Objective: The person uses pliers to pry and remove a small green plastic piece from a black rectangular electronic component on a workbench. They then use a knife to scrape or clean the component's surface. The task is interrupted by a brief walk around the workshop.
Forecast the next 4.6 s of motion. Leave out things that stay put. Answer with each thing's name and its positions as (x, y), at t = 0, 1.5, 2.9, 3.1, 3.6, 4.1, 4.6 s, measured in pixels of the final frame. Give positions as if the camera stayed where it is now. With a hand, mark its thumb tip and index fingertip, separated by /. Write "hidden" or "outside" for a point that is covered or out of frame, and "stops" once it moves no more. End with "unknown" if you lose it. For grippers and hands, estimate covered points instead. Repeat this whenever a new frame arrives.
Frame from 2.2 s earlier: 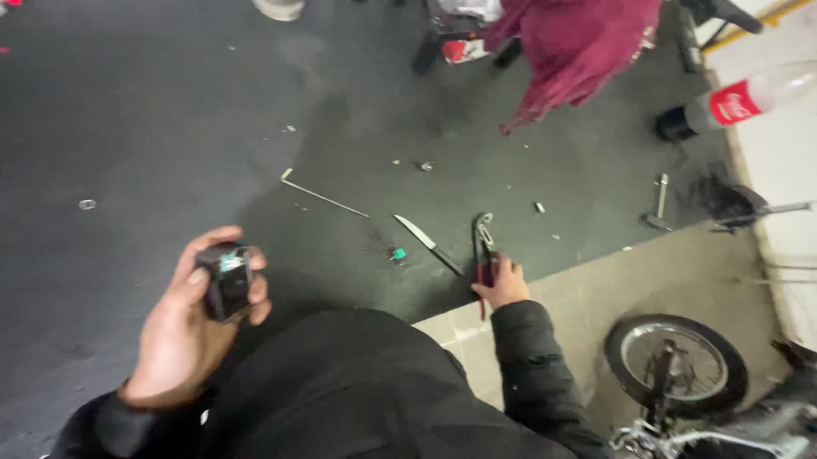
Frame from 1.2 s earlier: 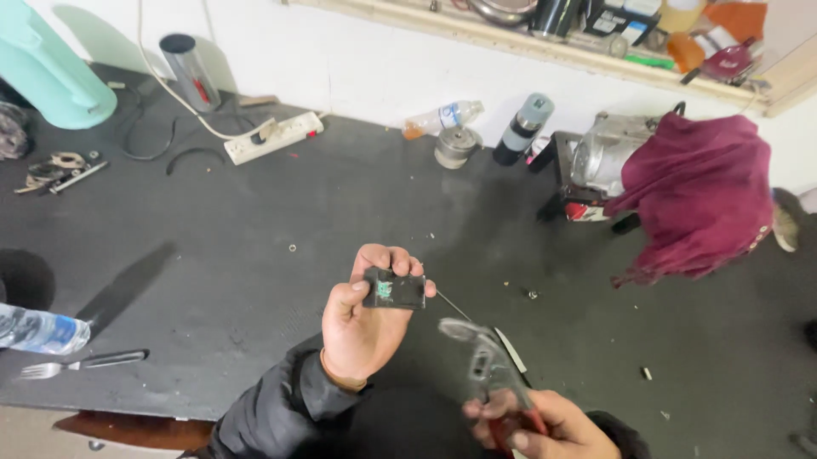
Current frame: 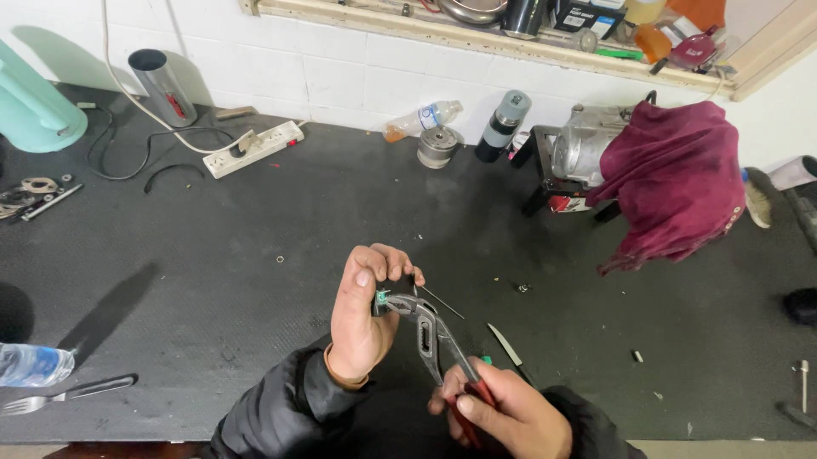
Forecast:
black rectangular electronic component: (389, 295) (356, 283) (358, 285) (359, 285) (358, 289) (364, 288) (366, 285)
red-handled pliers: (442, 357) (410, 353) (412, 346) (409, 350) (410, 351) (418, 351) (419, 345)
left hand: (361, 271)/(382, 277) (321, 246)/(341, 262) (339, 252)/(356, 265) (339, 250)/(355, 264) (337, 255)/(354, 266) (347, 262)/(362, 269) (354, 256)/(367, 266)
right hand: (460, 402)/(448, 398) (446, 384)/(417, 386) (430, 384)/(403, 385) (432, 382)/(400, 385) (440, 383)/(407, 387) (437, 377)/(418, 385) (428, 377)/(427, 383)

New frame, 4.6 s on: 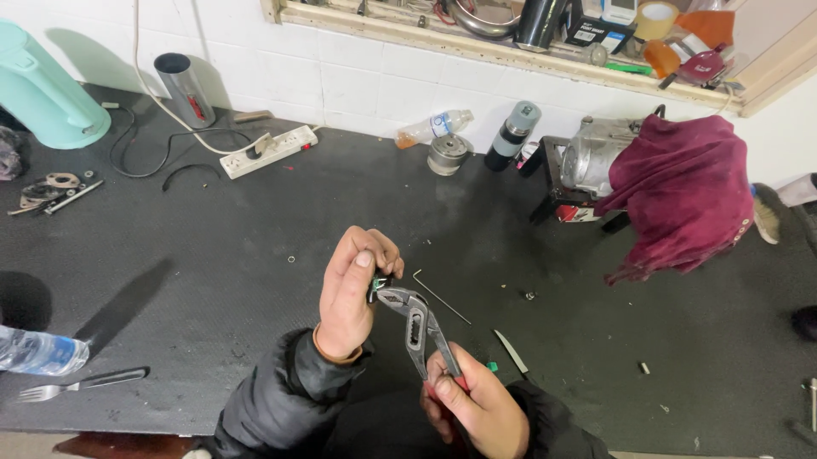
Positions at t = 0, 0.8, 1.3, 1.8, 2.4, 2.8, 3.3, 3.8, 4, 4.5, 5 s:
black rectangular electronic component: (378, 283) (372, 284) (379, 284) (381, 287) (392, 277) (390, 275) (397, 275) (394, 283) (395, 283) (407, 284) (398, 273)
red-handled pliers: (428, 347) (427, 344) (434, 333) (436, 332) (451, 357) (449, 348) stops
left hand: (368, 254)/(379, 265) (353, 243)/(374, 262) (371, 245)/(388, 267) (374, 241)/(398, 273) (366, 236)/(403, 259) (363, 244)/(400, 257) (382, 245)/(405, 260) (391, 251)/(392, 263) (392, 255)/(391, 267) (402, 263)/(403, 269) (407, 263)/(402, 267)
right hand: (436, 378)/(434, 385) (439, 386)/(433, 348) (447, 374)/(439, 327) (461, 366)/(449, 324) (470, 390)/(446, 398) (475, 375)/(445, 388) (466, 376)/(440, 388) (464, 378)/(434, 389) (465, 380)/(433, 392) (464, 379)/(443, 393) (455, 377)/(445, 392)

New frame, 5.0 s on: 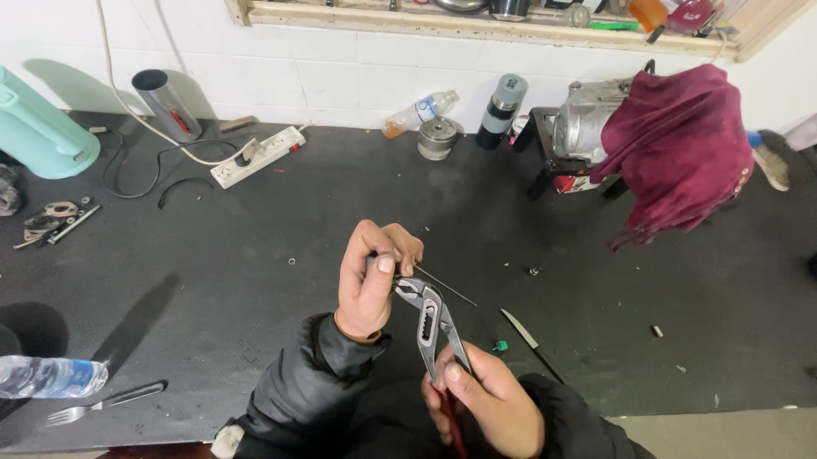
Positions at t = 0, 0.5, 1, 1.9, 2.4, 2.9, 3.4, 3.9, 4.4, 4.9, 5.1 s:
black rectangular electronic component: (383, 268) (383, 273) (391, 274) (387, 273) (397, 274) (392, 266) (384, 268) (285, 214) (356, 263) (367, 270) (371, 275)
red-handled pliers: (438, 343) (433, 338) (472, 337) (444, 343) (446, 336) (445, 340) (437, 338) (528, 298) (467, 352) (432, 353) (441, 343)
left hand: (390, 257)/(387, 261) (373, 246)/(391, 256) (370, 234)/(384, 250) (376, 242)/(394, 255) (386, 252)/(399, 255) (398, 253)/(396, 257) (392, 256)/(390, 257) (243, 183)/(281, 204) (324, 224)/(353, 242) (346, 243)/(375, 251) (353, 249)/(383, 256)
right hand: (450, 367)/(442, 382) (446, 355)/(439, 372) (500, 358)/(475, 379) (462, 359)/(444, 374) (460, 356)/(444, 372) (457, 360)/(444, 375) (441, 359)/(441, 370) (534, 326)/(524, 337) (487, 418)/(470, 386) (471, 424)/(432, 383) (480, 419)/(440, 370)

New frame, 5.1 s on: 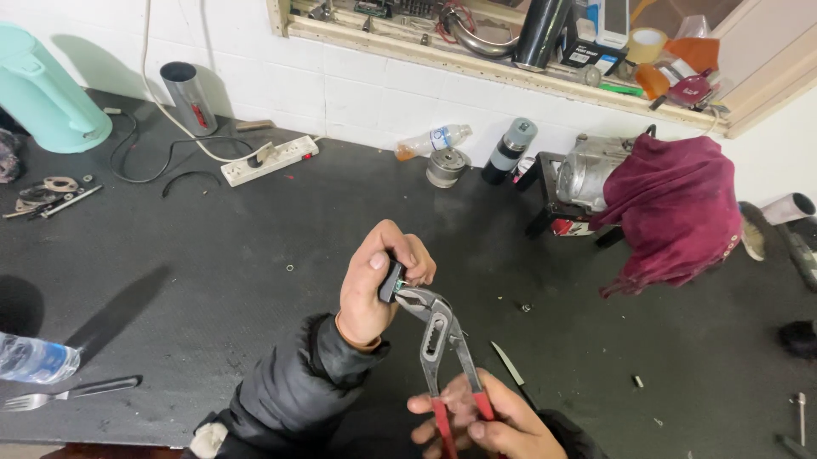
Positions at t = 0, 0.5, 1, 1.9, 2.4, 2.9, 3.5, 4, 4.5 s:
black rectangular electronic component: (392, 280) (395, 278) (390, 279) (394, 279) (405, 285) (407, 296) stops
red-handled pliers: (446, 356) (446, 353) (464, 362) (478, 366) (481, 362) (470, 377) (465, 373) stops
left hand: (379, 253)/(403, 263) (388, 254)/(406, 263) (380, 230)/(397, 250) (379, 228)/(399, 254) (389, 238)/(423, 272) (385, 264)/(427, 287) (402, 281)/(429, 282) stops
right hand: (479, 434)/(442, 382) (468, 403)/(446, 384) (474, 407)/(469, 374) (501, 419)/(495, 418) (504, 413)/(491, 418) (499, 418)/(485, 430) (488, 410)/(477, 423) (484, 410)/(468, 422) (478, 408)/(465, 423)

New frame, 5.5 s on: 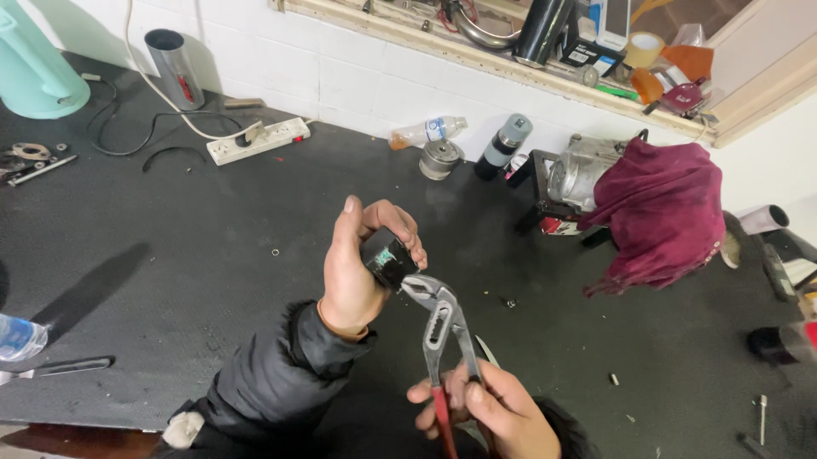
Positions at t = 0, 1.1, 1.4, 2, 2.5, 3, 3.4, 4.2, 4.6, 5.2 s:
black rectangular electronic component: (388, 259) (395, 261) (395, 263) (394, 273) (394, 275) (377, 270) (383, 267) (385, 269) (380, 268) (354, 265)
red-handled pliers: (448, 344) (440, 340) (443, 343) (443, 348) (442, 353) (441, 377) (439, 356) (435, 344) (434, 341) (500, 329)
left hand: (350, 198)/(397, 241) (348, 211)/(407, 244) (355, 230)/(410, 249) (373, 265)/(404, 254) (359, 265)/(408, 261) (329, 199)/(378, 244) (333, 206)/(389, 247) (341, 250)/(395, 250) (343, 252)/(389, 245) (280, 198)/(346, 227)
right hand: (475, 381)/(450, 388) (469, 378)/(443, 387) (469, 382)/(439, 387) (460, 387)/(439, 394) (447, 385)/(441, 404) (466, 440)/(444, 419) (458, 444)/(456, 439) (469, 407)/(439, 414) (456, 411)/(443, 418) (508, 381)/(492, 380)

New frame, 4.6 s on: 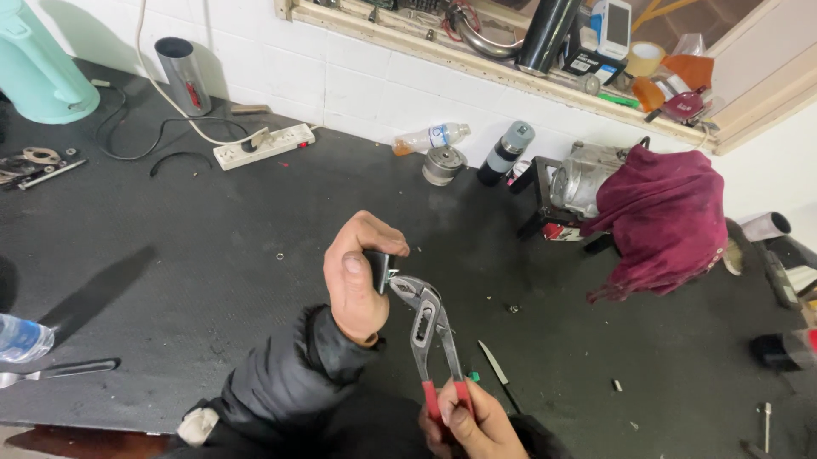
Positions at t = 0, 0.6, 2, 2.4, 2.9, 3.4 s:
black rectangular electronic component: (380, 270) (355, 268) (377, 280) (381, 277) (392, 296) (464, 342)
red-handled pliers: (434, 343) (501, 331) (447, 381) (441, 379) (441, 379) hidden
left hand: (343, 255)/(389, 248) (281, 202)/(347, 230) (318, 208)/(380, 240) (321, 209)/(383, 236) (336, 221)/(396, 251) (446, 294)/(471, 281)
right hand: (456, 413)/(444, 420) (508, 383)/(493, 383) (452, 418)/(454, 396) (450, 424)/(453, 395) (464, 361)/(466, 368) (459, 353)/(450, 326)

